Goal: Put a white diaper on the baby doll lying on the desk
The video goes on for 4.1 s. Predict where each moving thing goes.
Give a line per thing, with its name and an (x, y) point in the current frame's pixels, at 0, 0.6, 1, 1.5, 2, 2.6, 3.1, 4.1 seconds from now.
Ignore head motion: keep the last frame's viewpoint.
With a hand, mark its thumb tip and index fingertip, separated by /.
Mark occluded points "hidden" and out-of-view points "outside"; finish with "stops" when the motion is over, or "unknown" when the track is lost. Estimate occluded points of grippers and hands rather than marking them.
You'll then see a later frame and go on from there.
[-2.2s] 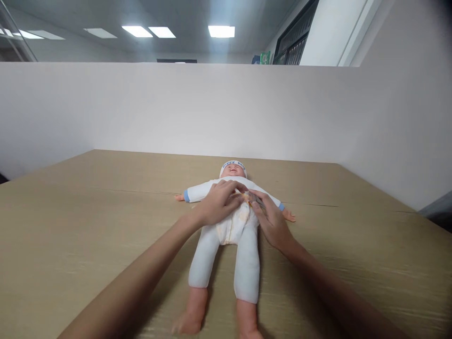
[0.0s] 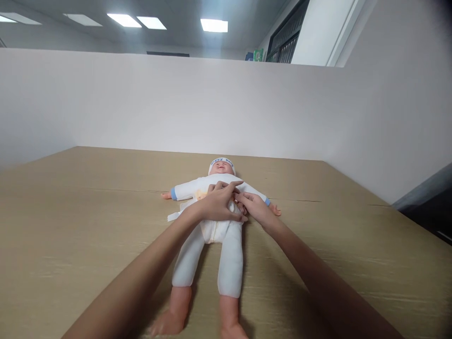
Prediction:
white diaper with orange print: (215, 225) (215, 224) (215, 223) (216, 215) (215, 224) (216, 221) (215, 219) (219, 218)
left hand: (245, 221)/(246, 184) (244, 214)/(243, 186) (236, 202)/(245, 185) (202, 182)/(206, 179) (184, 214)/(175, 217) (179, 197)/(172, 211) (197, 186)/(189, 199) (204, 193)/(202, 197)
right hand: (232, 195)/(240, 206) (235, 190)/(235, 199) (240, 212)/(229, 199) (243, 214)/(233, 196) (201, 211)/(194, 200) (196, 199)/(189, 206) (207, 188)/(202, 192) (209, 193)/(218, 197)

